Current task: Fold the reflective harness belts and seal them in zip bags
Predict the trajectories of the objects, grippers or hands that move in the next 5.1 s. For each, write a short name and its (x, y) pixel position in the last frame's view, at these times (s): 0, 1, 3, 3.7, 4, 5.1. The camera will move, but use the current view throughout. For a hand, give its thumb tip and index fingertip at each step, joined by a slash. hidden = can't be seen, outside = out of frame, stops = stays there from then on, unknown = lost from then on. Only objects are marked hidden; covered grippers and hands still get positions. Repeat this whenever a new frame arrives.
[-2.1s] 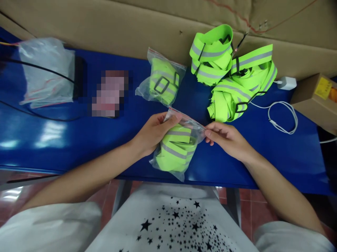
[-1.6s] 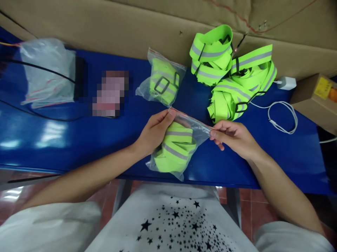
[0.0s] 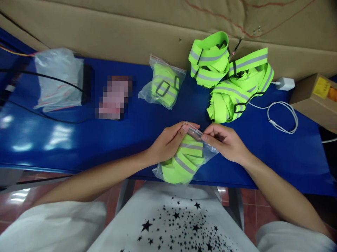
zip bag with folded neon harness: (184, 157) (182, 170) (169, 133) stops
neon reflective harness belt: (210, 59) (210, 59) (196, 44) (239, 66) (239, 73) (255, 66)
left hand: (190, 125)/(198, 127) (196, 135)/(199, 141) unknown
right hand: (202, 137)/(203, 139) (200, 143)/(201, 143) (227, 82)/(223, 33) (266, 45)/(250, 53) (271, 44)/(233, 59) unknown

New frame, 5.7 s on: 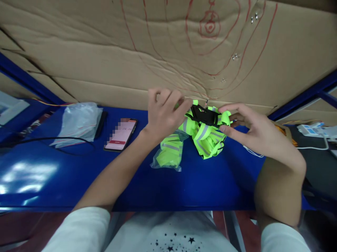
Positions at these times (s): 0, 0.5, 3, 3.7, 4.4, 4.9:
neon reflective harness belt: (205, 122) (213, 122) (173, 125) hidden hidden (195, 160)
left hand: (188, 110)/(189, 108) (211, 135)/(214, 112) (52, 52)/(44, 63) unknown
right hand: (220, 130)/(219, 113) (226, 122)/(215, 102) unknown

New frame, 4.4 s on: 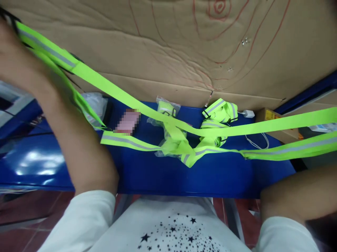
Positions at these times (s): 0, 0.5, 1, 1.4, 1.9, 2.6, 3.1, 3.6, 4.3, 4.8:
neon reflective harness belt: hidden (198, 149) (198, 151) (197, 151) (197, 149) (203, 131) (198, 130) (194, 134) (194, 133) (190, 136)

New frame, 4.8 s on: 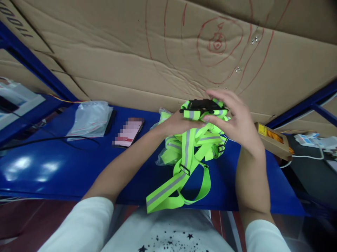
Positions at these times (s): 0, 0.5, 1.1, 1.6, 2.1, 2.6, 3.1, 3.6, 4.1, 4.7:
neon reflective harness belt: (192, 146) (195, 145) (196, 146) (201, 136) (193, 142) (209, 128) (197, 136) (211, 132) (197, 130) (211, 124)
right hand: (203, 117)/(204, 93) (216, 102)/(214, 104) (200, 119)/(203, 116) (218, 105)/(216, 119) (192, 125)/(194, 103) (220, 102)/(215, 110) (198, 124)/(198, 114) (222, 103)/(210, 111) (196, 121)/(195, 102) (222, 97)/(215, 106)

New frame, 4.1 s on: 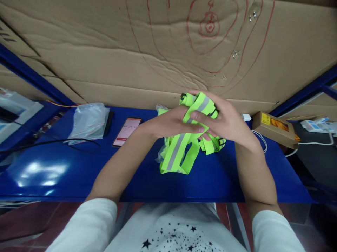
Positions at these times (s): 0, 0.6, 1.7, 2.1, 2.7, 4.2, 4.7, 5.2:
neon reflective harness belt: (192, 125) (207, 117) (231, 96) (213, 108) (209, 123) (208, 110) (203, 109) (198, 107)
left hand: (211, 136)/(212, 137) (211, 146)/(217, 136) (187, 130)/(201, 109) (210, 126)/(207, 96) (210, 143)/(208, 137) (210, 134)/(207, 136) (191, 98)/(191, 88) (216, 128)/(215, 116)
right hand: (190, 116)/(188, 94) (215, 86)/(210, 97) (242, 82)/(239, 83) (215, 88)/(219, 83) (213, 94)/(208, 100) (203, 102)/(207, 107) unknown

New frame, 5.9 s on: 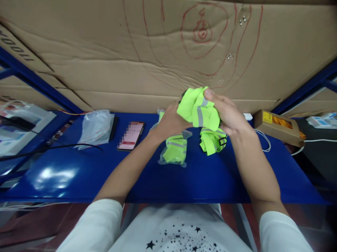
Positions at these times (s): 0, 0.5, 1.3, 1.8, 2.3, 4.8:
neon reflective harness belt: (199, 109) (196, 114) (201, 119) (194, 106) (184, 102) (255, 132)
left hand: (202, 126)/(200, 108) (194, 131)/(193, 83) (196, 124)/(214, 104) (199, 113)/(198, 98) unknown
right hand: (206, 90)/(193, 97) (201, 94)/(192, 95) (194, 96)/(186, 99) (209, 85)/(188, 95) (186, 102)/(186, 90) (261, 126)/(256, 127)

